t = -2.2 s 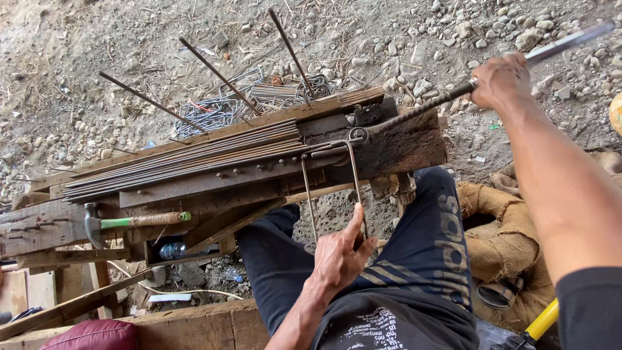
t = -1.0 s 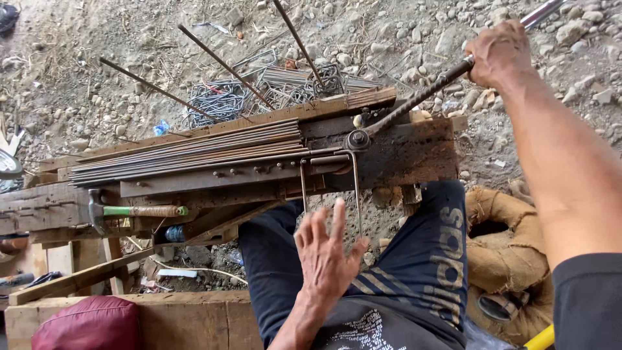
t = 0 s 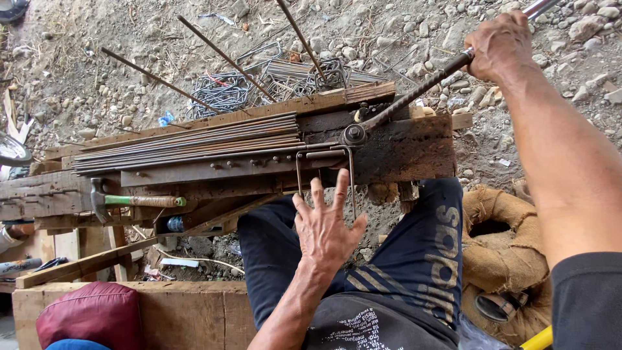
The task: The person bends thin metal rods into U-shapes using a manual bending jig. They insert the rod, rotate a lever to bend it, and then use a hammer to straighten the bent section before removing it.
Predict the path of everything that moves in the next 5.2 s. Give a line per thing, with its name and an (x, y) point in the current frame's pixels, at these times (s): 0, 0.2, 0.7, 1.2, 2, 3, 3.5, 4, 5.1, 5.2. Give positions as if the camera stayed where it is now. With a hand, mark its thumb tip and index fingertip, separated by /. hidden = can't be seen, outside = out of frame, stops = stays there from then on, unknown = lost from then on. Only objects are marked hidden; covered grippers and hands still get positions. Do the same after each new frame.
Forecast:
long metal bending lever: (464, 59) (462, 57) (462, 61) (508, 91) (508, 222) (523, 188) (533, 142) (332, 40) stops
metal rod bent into a rectangle: (326, 189) (324, 188) (325, 192) (327, 206) (330, 221) (318, 226) (321, 241) (291, 245) hidden hidden
left hand: (363, 213)/(341, 171) (360, 215)/(351, 174) (357, 222)/(349, 171) (352, 223)/(349, 170) (351, 232)/(349, 177) (307, 240)/(311, 229) (322, 276)/(327, 264) (308, 282)/(312, 269) (265, 265)/(265, 249) (272, 261)/(271, 246)
right hand: (464, 65)/(475, 56) (462, 64)/(474, 55) (468, 67)/(476, 53) (496, 99)/(517, 110) (489, 233)/(510, 243) (503, 195)/(533, 205) (505, 155)/(523, 138) (372, 266)/(363, 242) (275, 119)/(276, 115) (275, 122)/(274, 117)

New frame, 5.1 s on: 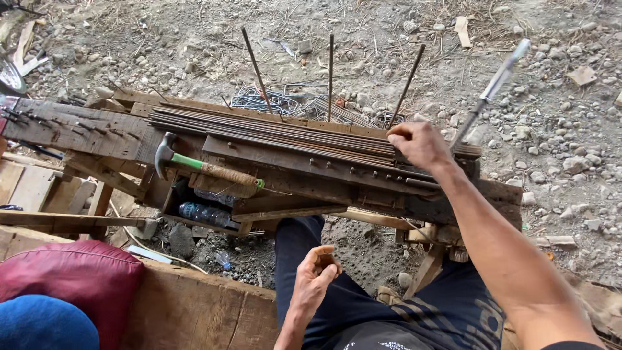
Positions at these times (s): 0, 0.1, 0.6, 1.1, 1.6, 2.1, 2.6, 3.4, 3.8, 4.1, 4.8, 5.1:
straight thin metal rod: hidden hidden hidden (341, 168) (514, 218) (506, 228) (493, 225) (459, 211) (457, 220) (460, 216) (525, 189) (516, 197)
green-handled claw hammer: (203, 167) (203, 167) (203, 167) (203, 167) (203, 167) (203, 167) (203, 167) (206, 167) (215, 167) (241, 171) outside (535, 258)
left hand: (335, 266)/(336, 251) (342, 264)/(344, 249) (345, 267)/(350, 255) (391, 243)/(399, 235) (466, 296)/(459, 318) (479, 279)/(472, 297) (450, 287)/(440, 295) (390, 267)/(390, 264) (393, 277)/(391, 259) (385, 260)/(387, 256) (428, 240)/(431, 252) (431, 247)/(428, 256)
right hand: (393, 139)/(391, 136) (387, 141)/(383, 138) (376, 144)/(381, 142) (431, 247)/(420, 245) (472, 270)/(466, 268) (473, 255)/(463, 252) (456, 254)/(446, 246) (265, 208)/(257, 189) (238, 175)/(232, 172) (258, 198)/(261, 189) outside/(608, 321) (531, 285)/(521, 297)

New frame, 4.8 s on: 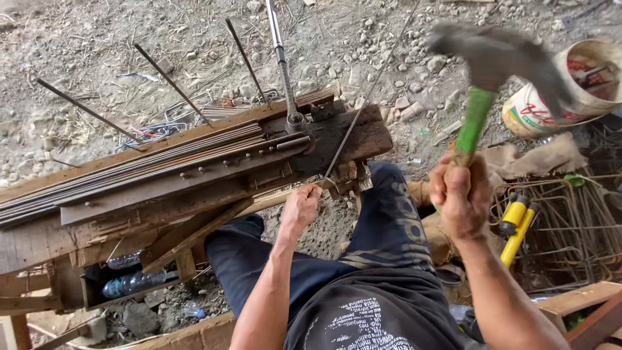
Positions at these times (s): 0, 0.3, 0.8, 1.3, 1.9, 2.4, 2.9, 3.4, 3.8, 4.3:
straight thin metal rod: (362, 109) (360, 119) (356, 132) (351, 151) (354, 140) (357, 135) (354, 133) (355, 129) (353, 152) (361, 151)
green-handled claw hammer: (466, 146) (394, 159) (395, 149) (417, 142) (460, 143) (414, 153) (397, 151) (401, 153) (412, 164) (426, 180)
left hand: (318, 191)/(326, 199) (322, 195)/(326, 204) (304, 236)/(307, 247) (302, 255)/(304, 268) (304, 228)/(311, 240) (306, 227)/(309, 237) (307, 226)/(309, 241) (307, 227)/(309, 242) (327, 233)/(330, 247) (354, 215)/(353, 231)
right hand: (455, 165)/(437, 179) (399, 182)/(401, 194) (402, 170)/(403, 182) (416, 161)/(410, 171) (446, 161)/(434, 163) (411, 173)/(409, 181) (405, 169)/(405, 181) (405, 172)/(406, 181) (416, 182)/(412, 193) (430, 191)/(422, 204)

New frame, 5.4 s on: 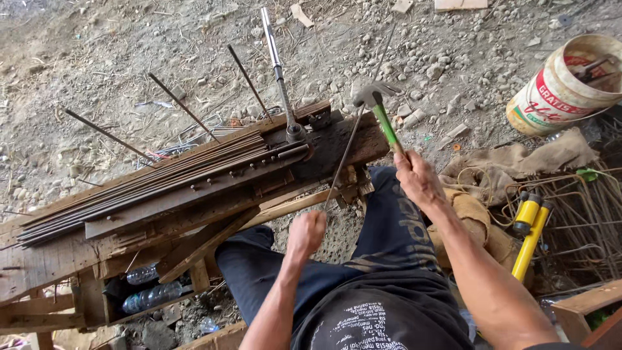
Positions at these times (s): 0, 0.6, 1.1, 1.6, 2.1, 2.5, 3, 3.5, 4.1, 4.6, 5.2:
straight thin metal rod: (357, 123) (366, 111) (366, 112) (358, 139) (356, 158) (367, 157) (366, 156) (343, 154) (346, 152) (339, 178) (297, 199)
green-handled claw hammer: (393, 140) (385, 162) (388, 164) (401, 152) (411, 168) (420, 180) (412, 179) (404, 164) (384, 153) (368, 154) (111, 270)
left hand: (324, 217)/(324, 229) (334, 185)/(333, 196) (337, 181)/(334, 191) (321, 227)/(317, 242) (341, 243)/(345, 244) (376, 185)/(378, 196) (376, 180)/(378, 192) (325, 240)/(329, 247) (323, 246)/(321, 257) (323, 250)/(328, 258) (285, 287)/(270, 288)
right hand: (397, 157)/(396, 170) (389, 177)/(392, 185) (394, 180)/(400, 191) (404, 167)/(406, 177) (414, 181)/(411, 193) (422, 191)/(416, 205) (414, 192)/(409, 206) (406, 178)/(405, 191) (390, 165)/(394, 173) (374, 176)/(376, 178) (136, 267)/(119, 263)

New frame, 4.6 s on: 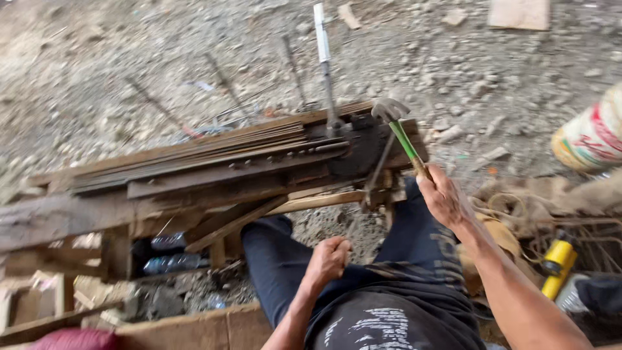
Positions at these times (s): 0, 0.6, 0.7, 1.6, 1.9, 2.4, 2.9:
straight thin metal rod: (376, 175) (341, 186) (286, 196) (350, 189) (349, 187) (318, 177) (249, 160)
green-handled claw hammer: (412, 156) (150, 224) (130, 220) (135, 214) stops
left hand: (348, 244)/(353, 252) (315, 270)/(299, 267) (235, 289)/(175, 285) (299, 270)/(310, 272) (276, 278)/(284, 277) (202, 265)/(213, 250) (144, 175)/(131, 168)
right hand: (416, 179)/(417, 181) (173, 226)/(158, 219) (156, 226)/(141, 220) (438, 89)/(433, 76) (448, 96)/(454, 79) (425, 100)/(425, 95) (370, 135)/(369, 132)

